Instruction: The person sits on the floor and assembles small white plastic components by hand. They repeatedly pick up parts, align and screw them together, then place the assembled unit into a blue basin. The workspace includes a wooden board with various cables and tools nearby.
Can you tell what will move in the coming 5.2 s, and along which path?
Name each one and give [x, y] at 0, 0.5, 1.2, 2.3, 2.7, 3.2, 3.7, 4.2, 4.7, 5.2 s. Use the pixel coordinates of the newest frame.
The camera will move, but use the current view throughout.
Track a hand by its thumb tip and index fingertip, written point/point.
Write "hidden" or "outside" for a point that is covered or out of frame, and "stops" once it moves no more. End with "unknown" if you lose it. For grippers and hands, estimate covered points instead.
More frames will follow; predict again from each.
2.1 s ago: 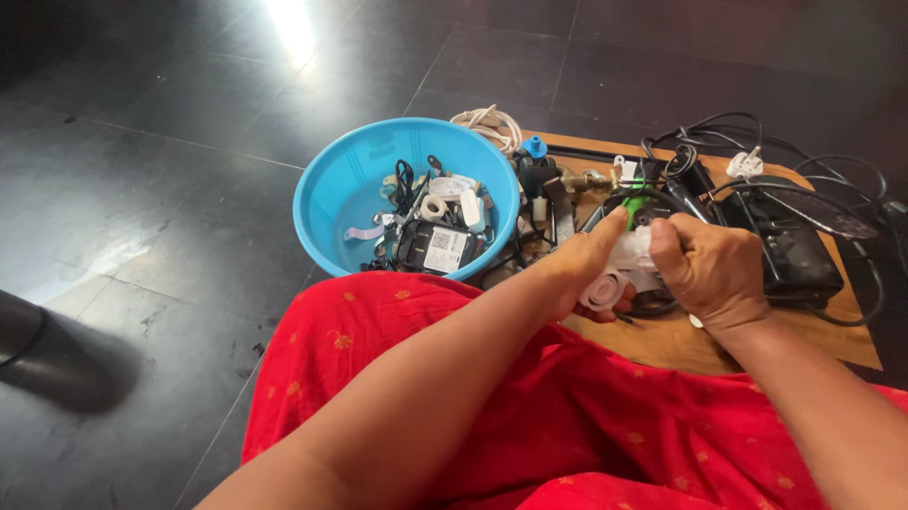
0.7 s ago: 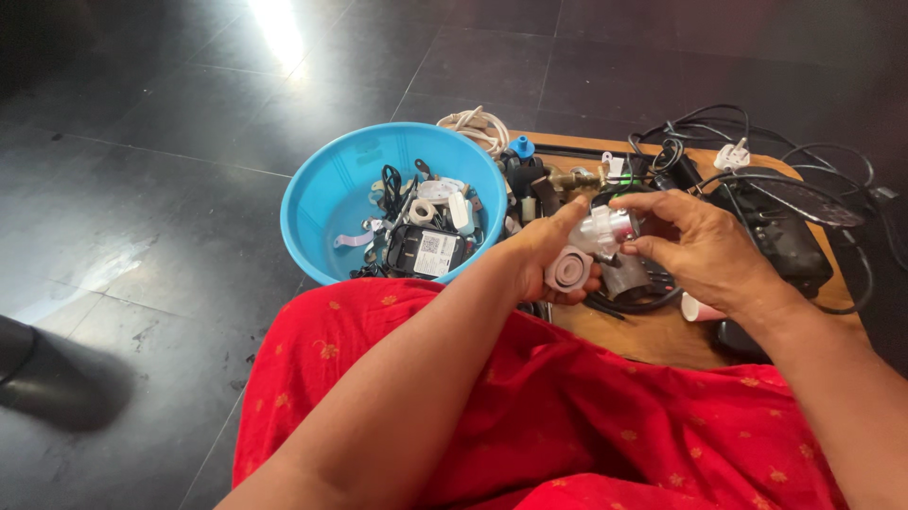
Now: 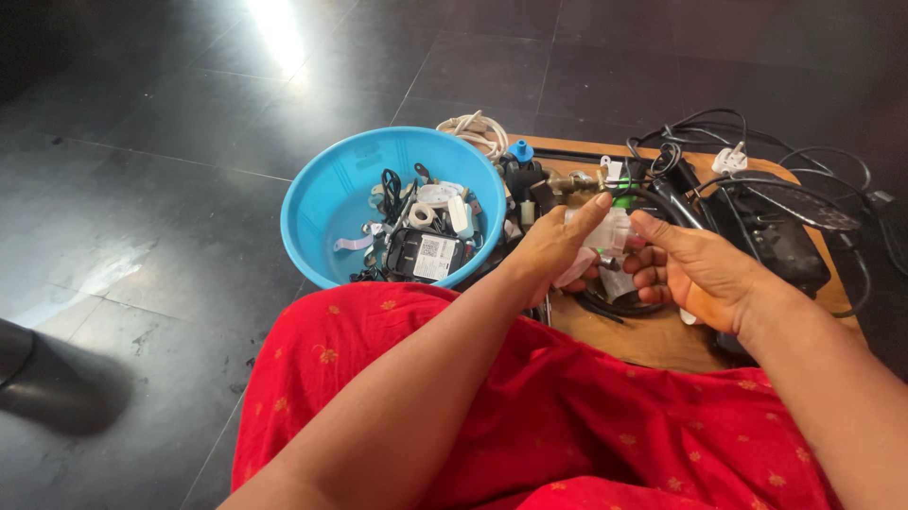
clear plastic filter housing: [607, 231] [602, 237] [602, 234] [576, 202] [568, 199] [569, 183] [561, 186] [581, 185] [600, 202] [615, 210]
white plastic nozzle cap: [575, 266] [575, 277] [573, 268] [564, 244] [566, 240] [563, 238] [572, 234] [620, 237] [687, 186] [658, 199]
threaded metal tap adapter: [634, 235] [631, 230] [630, 232] [642, 286] [652, 272] [666, 253] [686, 248] [708, 243] [732, 237] [693, 255]
left hand: [605, 196]/[591, 223] [590, 196]/[606, 250] [590, 196]/[602, 238] [548, 176]/[583, 198] [523, 185]/[572, 207] [521, 164]/[590, 181] [506, 168]/[587, 175] [527, 161]/[601, 169] [573, 160]/[602, 186] [612, 177]/[619, 185]
right hand: [643, 217]/[627, 245] [633, 247]/[631, 220] [636, 227]/[626, 221] [600, 238]/[600, 249] [564, 264]/[578, 235] [654, 195]/[641, 220] [581, 251]/[589, 214] [617, 248]/[619, 217] [715, 184]/[699, 172] [679, 218]/[662, 178]

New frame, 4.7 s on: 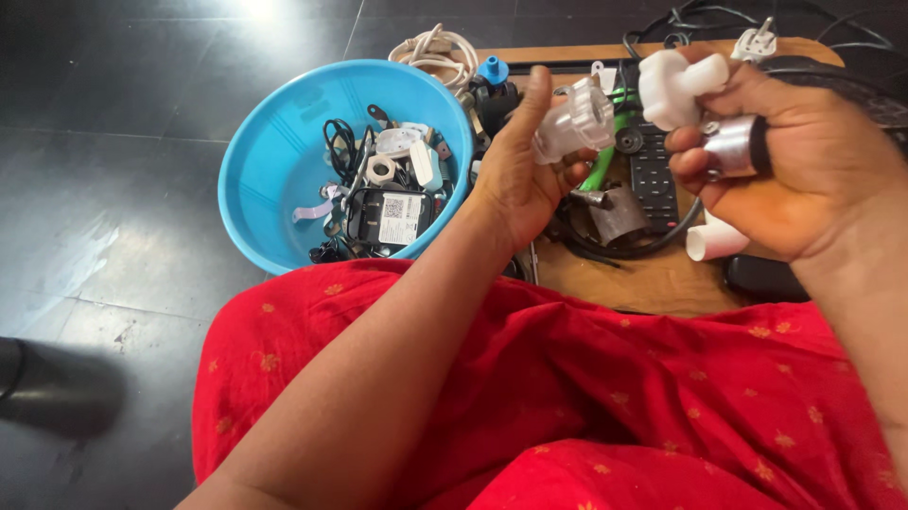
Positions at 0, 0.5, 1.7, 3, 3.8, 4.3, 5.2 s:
clear plastic filter housing: [575, 122] [592, 129] [577, 140] [573, 139] [580, 148] [579, 148] [588, 142]
white plastic nozzle cap: [677, 86] [643, 109] [629, 134] [617, 142] [634, 138] [633, 133] [643, 144]
threaded metal tap adapter: [735, 146] [689, 174] [679, 181] [636, 222] [681, 209] [692, 211] [696, 215]
left hand: [534, 73]/[576, 101] [582, 88]/[596, 96] [588, 111]/[593, 107] [589, 120]/[561, 114] [596, 123]/[590, 119] [603, 137]/[586, 126] [616, 149]/[603, 127]
right hand: [712, 78]/[692, 65] [669, 130]/[648, 80] [650, 116]/[631, 104] [597, 152]/[591, 139] [615, 142]/[612, 137] [627, 173]/[624, 110] [673, 97]/[641, 182]

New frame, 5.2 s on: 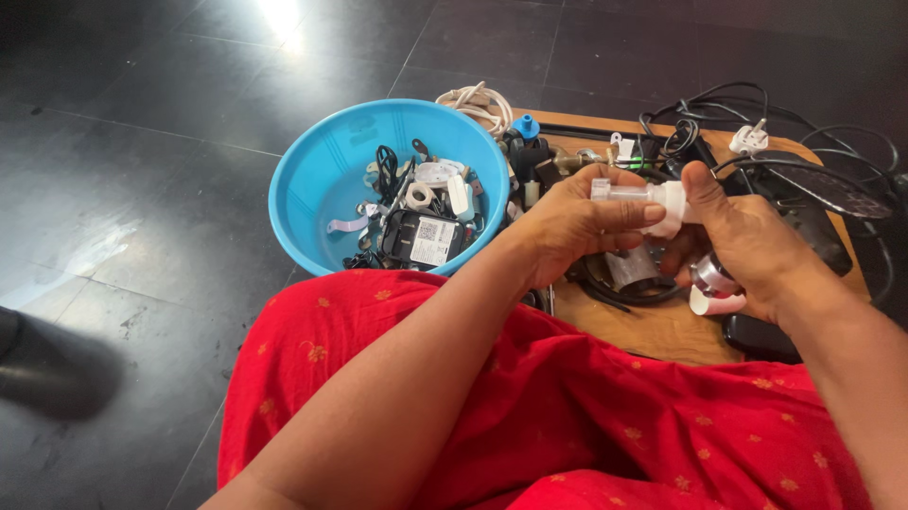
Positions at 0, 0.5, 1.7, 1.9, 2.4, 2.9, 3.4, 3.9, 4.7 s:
clear plastic filter housing: [626, 200] [621, 203] [620, 207] [620, 212] [615, 213] [615, 215] [613, 210] [611, 212] [623, 211]
left hand: [653, 209]/[638, 189] [644, 193]/[633, 185] [644, 189]/[634, 189] [645, 198]/[643, 200] [639, 190]/[634, 196] [640, 194]/[627, 195] [631, 184]/[635, 198] [634, 183]/[634, 191] [644, 203]/[635, 192]
right hand: [705, 173]/[663, 241] [665, 221]/[662, 183] [669, 232]/[658, 188] [674, 210]/[664, 220] [644, 229]/[643, 194] [647, 235]/[640, 201] [648, 224]/[644, 175] [653, 230]/[646, 184] [661, 215]/[656, 214]

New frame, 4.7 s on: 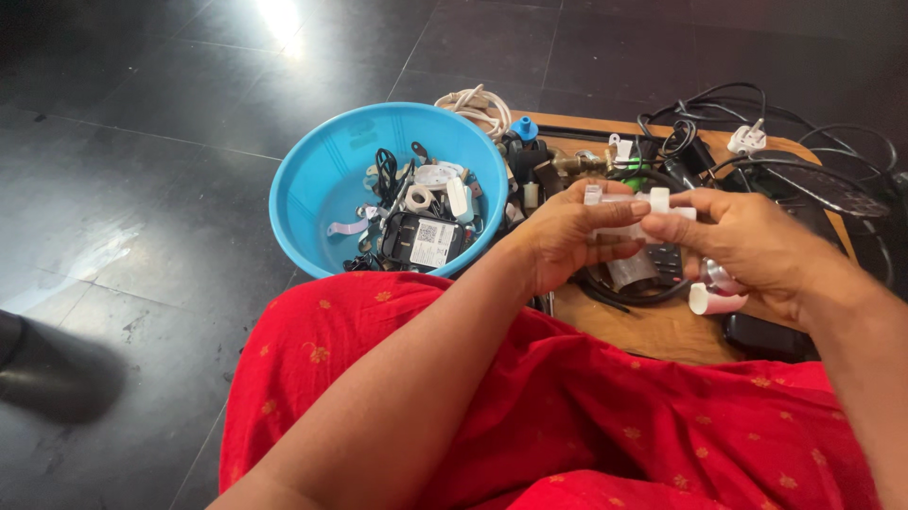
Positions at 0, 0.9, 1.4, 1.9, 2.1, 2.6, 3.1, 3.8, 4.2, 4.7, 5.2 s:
white plastic nozzle cap: [663, 210] [659, 197] [655, 217] [658, 223] [655, 211] [661, 210] [664, 204] [671, 209] [679, 209] [686, 197] [657, 210]
threaded metal tap adapter: [721, 276] [727, 269] [711, 277] [699, 280] [719, 284] [730, 270] [716, 270] [727, 278] [734, 273] [746, 269] [727, 274]
left hand: [638, 204]/[629, 193] [629, 196]/[639, 189] [636, 210]/[638, 205] [638, 223]/[631, 204] [627, 208]/[628, 196] [635, 209]/[640, 198] [634, 202]/[645, 192] [641, 223]/[638, 184] [648, 221]/[646, 181] [620, 179]/[629, 195] [627, 196]/[625, 185]
right hand: [655, 216]/[650, 215] [674, 219]/[661, 185] [667, 188]/[648, 183] [678, 189]/[657, 236] [657, 230]/[645, 197] [671, 199]/[662, 181] [668, 197]/[664, 182] [667, 236]/[654, 190] [700, 184]/[675, 222] [685, 218]/[675, 174] [668, 212]/[644, 198]

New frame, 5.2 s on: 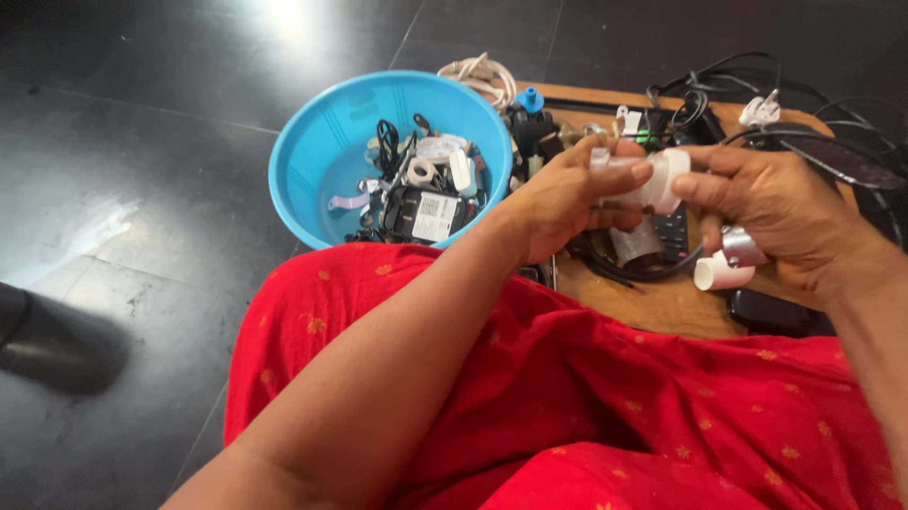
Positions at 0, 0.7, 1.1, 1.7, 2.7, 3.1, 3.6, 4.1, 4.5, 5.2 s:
clear plastic filter housing: [624, 177] [586, 211] [582, 222] [578, 225] [588, 228] [597, 229] [592, 226] [598, 218] [616, 126] [665, 117]
white plastic nozzle cap: [672, 180] [627, 211] [616, 218] [622, 219] [634, 223] [641, 236] [638, 231] [640, 217] [670, 126] [726, 123]
threaded metal tap adapter: [743, 246] [694, 262] [679, 272] [687, 277] [698, 288] [706, 293] [719, 293] [714, 286] [739, 218] [770, 233]
left hand: [642, 165]/[639, 155] [602, 194]/[606, 190] [595, 206]/[607, 207] [596, 208]/[599, 205] [613, 218]/[619, 210] [625, 247]/[607, 216] [616, 224]/[599, 207] [622, 219]/[606, 195] [642, 133]/[645, 108] [680, 132]/[679, 95]
right hand: [684, 182]/[658, 168] [633, 183]/[634, 221] [624, 186]/[618, 233] [617, 218]/[607, 194] [626, 231]/[615, 206] [646, 194]/[634, 258] [635, 244]/[620, 207] [640, 215]/[632, 201] [663, 142]/[651, 125] [710, 143]/[697, 117]

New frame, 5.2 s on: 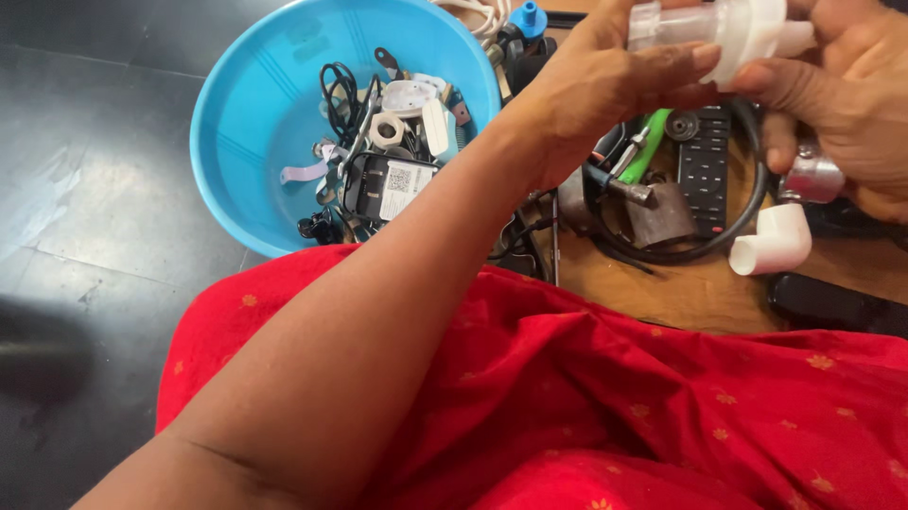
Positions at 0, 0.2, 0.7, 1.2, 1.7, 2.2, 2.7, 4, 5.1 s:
clear plastic filter housing: [685, 34] [684, 56] [638, 88] [631, 93] [639, 107] [638, 78] [639, 91] [643, 83] [580, 85]
white plastic nozzle cap: [763, 35] [756, 54] [695, 87] [701, 83] [695, 113] [716, 67] [703, 89] [703, 67] [612, 143]
threaded metal tap adapter: [812, 176] [818, 188] [815, 169] [791, 173] [787, 188] [792, 167] [774, 183] [775, 162] hidden
left hand: [702, 53]/[704, 3] [698, 86]/[699, 25] [658, 98]/[653, 62] [650, 92]/[642, 68] [659, 133]/[650, 79] [661, 96]/[650, 58] [659, 104]/[646, 68] [625, 52]/[643, 59] [547, 51]/[572, 54]
right hand: [741, 64]/[726, 31] [787, 39]/[718, 86] [706, 97]/[688, 61] [697, 127]/[677, 58] [713, 86]/[693, 142] [707, 108]/[697, 28] [699, 121]/[688, 61] [727, 43]/[697, 68] [593, 158]/[601, 127]

